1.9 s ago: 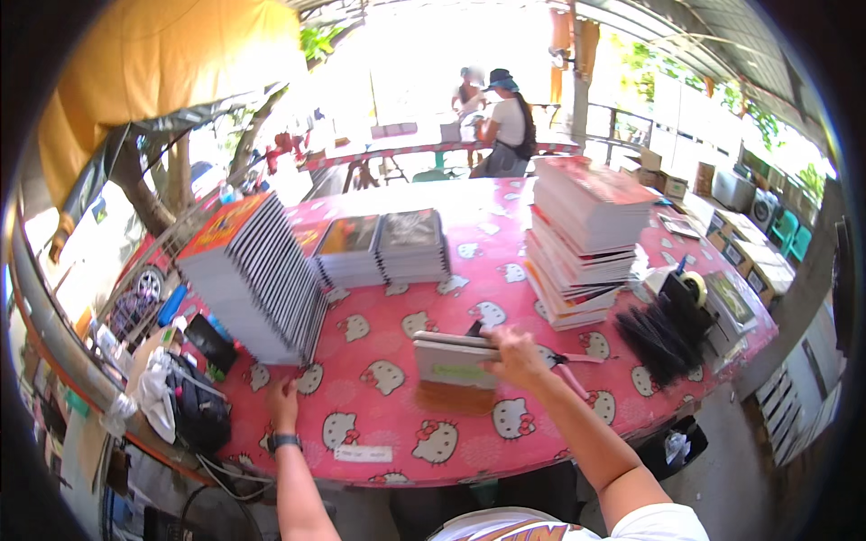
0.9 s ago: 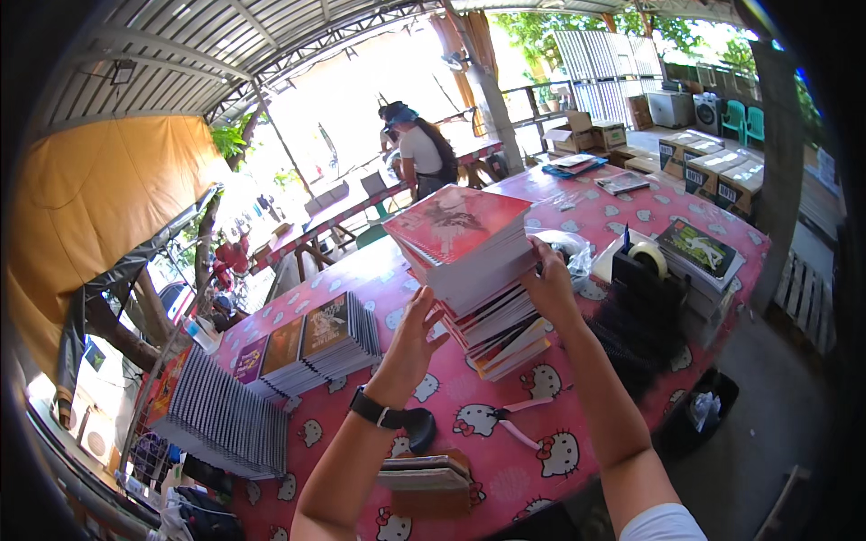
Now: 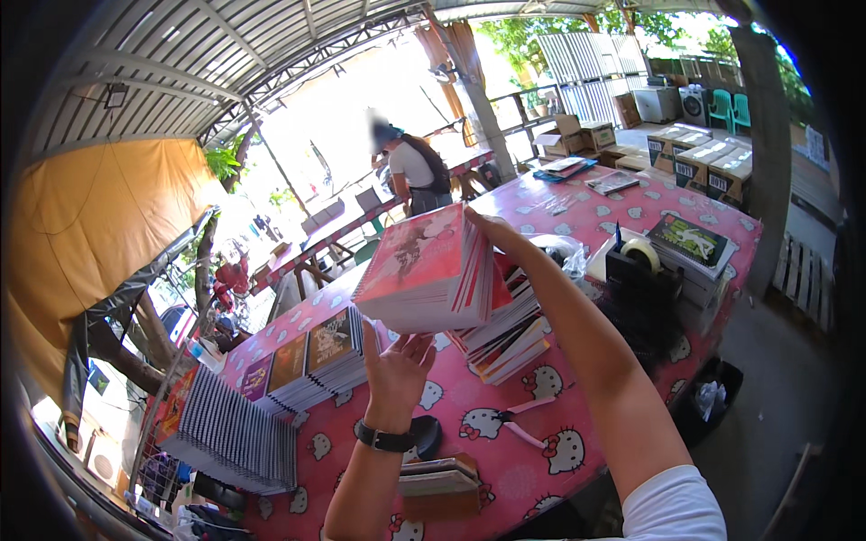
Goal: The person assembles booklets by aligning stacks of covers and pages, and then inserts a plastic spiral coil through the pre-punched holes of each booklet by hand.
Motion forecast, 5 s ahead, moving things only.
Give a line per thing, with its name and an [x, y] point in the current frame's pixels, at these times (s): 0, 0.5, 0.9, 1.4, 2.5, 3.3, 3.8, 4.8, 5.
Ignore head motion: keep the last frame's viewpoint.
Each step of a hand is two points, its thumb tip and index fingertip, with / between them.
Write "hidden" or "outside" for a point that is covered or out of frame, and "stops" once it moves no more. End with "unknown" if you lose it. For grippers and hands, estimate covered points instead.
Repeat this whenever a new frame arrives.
stack of red-covered unbound booklets: [424, 270] [406, 289] [400, 310] [323, 377] [346, 437] [348, 429] [349, 432] [347, 435] [340, 431]
left hand: [360, 324]/[411, 327] [321, 305]/[381, 293] [349, 344]/[390, 326] [293, 425]/[298, 409] [353, 483]/[317, 456] [355, 475]/[305, 447] [352, 481]/[312, 454] [351, 478]/[321, 454] [328, 459]/[310, 437]
right hand: [467, 206]/[468, 227] [452, 219]/[465, 246] [432, 243]/[455, 255] [366, 330]/[375, 337] [306, 422]/[299, 374] [368, 369]/[375, 353] [443, 412]/[440, 398] [396, 438]/[362, 382] [378, 418]/[358, 388]

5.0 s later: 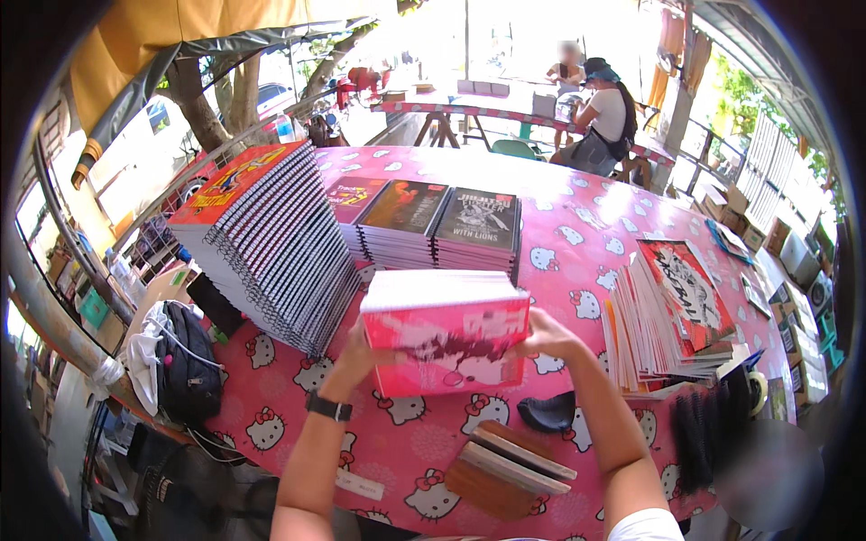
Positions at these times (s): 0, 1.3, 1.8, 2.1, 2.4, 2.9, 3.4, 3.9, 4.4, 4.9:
stack of red-covered unbound booklets: [445, 331] [489, 326] stops
single red-covered booklet: hidden [555, 413] [579, 477] [535, 467] [510, 442] [517, 448] [517, 448] [517, 448] [517, 448] [503, 444]
left hand: [408, 356]/[397, 310] [459, 389]/[451, 360] [509, 416]/[502, 398] [463, 418]/[461, 404] [413, 536]/[439, 510] [407, 471]/[411, 454] [373, 450]/[374, 445] [375, 452]/[377, 447] [405, 412]/[374, 361] [436, 407]/[446, 394]
right hand: [509, 353]/[498, 296] [609, 431]/[619, 424] [605, 467]/[613, 460] [562, 473]/[568, 460] [526, 478]/[555, 444] outside [474, 497]/[478, 490] [454, 500]/[455, 493] [449, 532]/[460, 523] [526, 484]/[571, 445]

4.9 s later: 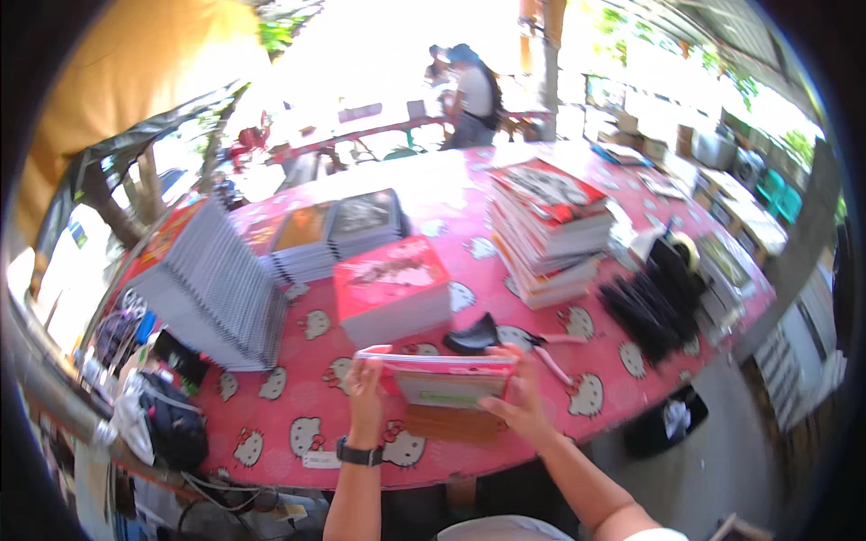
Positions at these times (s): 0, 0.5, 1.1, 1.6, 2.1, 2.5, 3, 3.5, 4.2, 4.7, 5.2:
single red-covered booklet: [436, 365] [414, 393] [414, 392] [416, 391] [420, 390] [412, 392] [406, 373] [409, 379] [401, 380] [408, 391] [412, 384]
black plastic spiral coil: hidden hidden hidden [639, 315] [506, 401] [614, 296] [543, 337] [524, 379] [532, 377] [533, 384] [536, 387]
wooden slotted book stand: [453, 403] [420, 423] stops
left hand: [374, 358]/[381, 348] [339, 367]/[347, 371] [337, 383]/[343, 392] [342, 379]/[353, 384] [339, 375]/[354, 379] [331, 375]/[348, 381] [485, 395]/[437, 347] [490, 388]/[481, 369] [471, 399]/[474, 392] [464, 414]/[472, 407] [463, 404]/[470, 398]
right hand: [480, 401]/[504, 352] [615, 313]/[620, 303] [621, 332]/[628, 323] [637, 328]/[637, 320] [488, 413]/[487, 398] [624, 283]/[627, 254] [554, 362]/[547, 349] [502, 386]/[494, 365] [508, 386]/[488, 380] [498, 399]/[481, 390] [497, 409]/[488, 395]

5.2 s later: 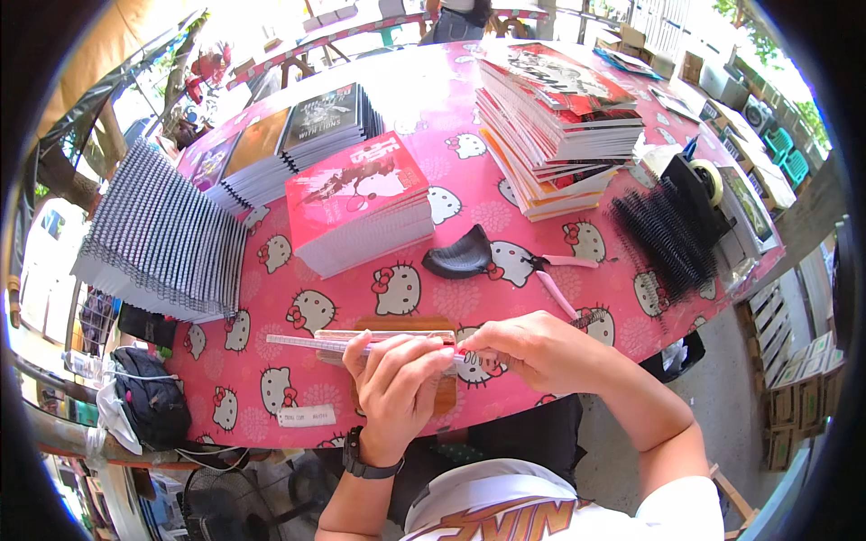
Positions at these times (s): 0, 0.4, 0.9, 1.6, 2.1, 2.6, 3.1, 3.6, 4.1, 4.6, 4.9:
single red-covered booklet: [365, 349] [363, 339] [359, 331] [357, 337] [358, 334] [364, 340] [357, 342] stops
black curved rubber pad: [460, 256] [460, 256] [460, 256] [472, 294] [467, 297] [467, 296] [461, 305] [465, 313] [462, 315] [466, 301] [467, 306]
black plastic spiral coil: [534, 338] [528, 331] [517, 349] [525, 370] [539, 373] [526, 359] [511, 350] [510, 341] [512, 338] [514, 338] [530, 343]
left hand: [440, 360]/[448, 355] [446, 348]/[455, 335] [485, 353]/[475, 337] [481, 356]/[470, 336] [474, 360]/[463, 342] [461, 352]/[451, 337] [455, 352]/[447, 334] [450, 352]/[435, 336] [425, 335]/[430, 327] [440, 344]/[439, 332] [441, 350]/[429, 337]
right hand: [484, 366]/[472, 349] [483, 366]/[467, 335] [510, 291]/[488, 260] [475, 323]/[485, 276] [461, 325]/[480, 277] [461, 325]/[482, 277] [453, 336]/[466, 288] [482, 339]/[453, 304] [486, 337]/[454, 304] [499, 311]/[463, 293] [503, 316]/[460, 297]

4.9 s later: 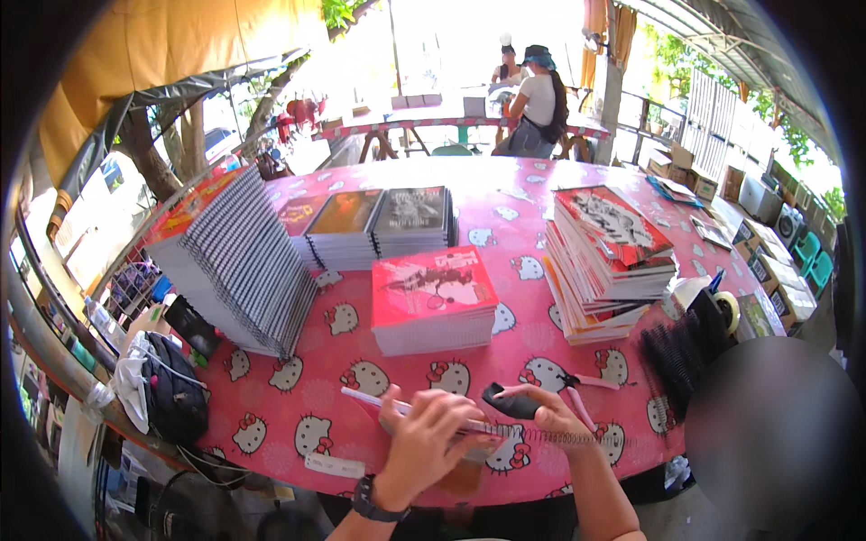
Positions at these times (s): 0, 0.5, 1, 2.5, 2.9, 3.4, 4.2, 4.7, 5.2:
single red-covered booklet: [413, 413] [430, 416] [448, 418] [441, 418] [444, 415] [447, 417] [473, 423] [466, 428] [453, 425]
black curved rubber pad: [510, 402] [506, 401] [492, 393] [424, 403] [419, 372] [408, 387] [481, 376] stops
black plastic spiral coil: [552, 437] [537, 434] [546, 434] [495, 428] [487, 414] [481, 419] [491, 416] [487, 425] [463, 418]
left hand: [480, 433]/[475, 420] [477, 435]/[461, 422] [464, 428]/[442, 414] [388, 402]/[370, 373] [388, 398]/[376, 371] [387, 400]/[372, 372] [454, 411]/[454, 396] [448, 416]/[448, 402] [449, 423]/[444, 410]
right hand: [538, 412]/[502, 395] [518, 420]/[502, 402] [499, 407]/[499, 380] [448, 416]/[428, 398] [426, 382]/[416, 362] [414, 382]/[408, 373] [475, 415]/[472, 395] [466, 423]/[475, 406] [457, 433]/[460, 409]

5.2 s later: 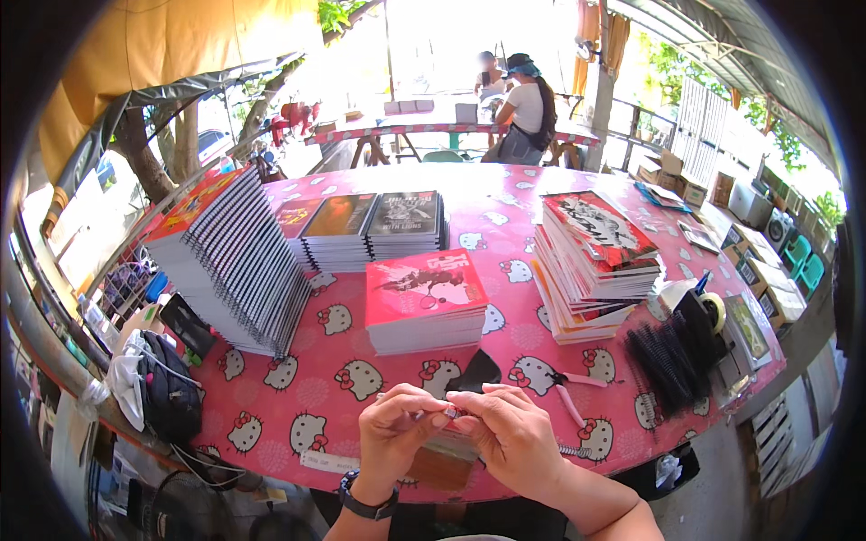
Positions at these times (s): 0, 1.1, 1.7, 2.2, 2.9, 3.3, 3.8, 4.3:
single red-covered booklet: [451, 419] [366, 386] [280, 430] [277, 428] [285, 422] stops
black plastic spiral coil: [460, 413] [354, 345] [250, 421] [248, 420] [253, 407] stops
left hand: [446, 418]/[442, 403] [260, 396]/[269, 389] [318, 447]/[289, 425] [304, 436]/[286, 416] [173, 324]/[158, 324] [174, 329]/[161, 328] [203, 322]/[171, 328] [221, 368]/[184, 357]
right hand: [454, 426]/[458, 402] [537, 352]/[561, 298] [517, 376]/[515, 369] [544, 363]/[540, 358] [535, 373]/[532, 367] [532, 375]/[532, 368] [544, 369]/[544, 363] [546, 361]/[544, 353]

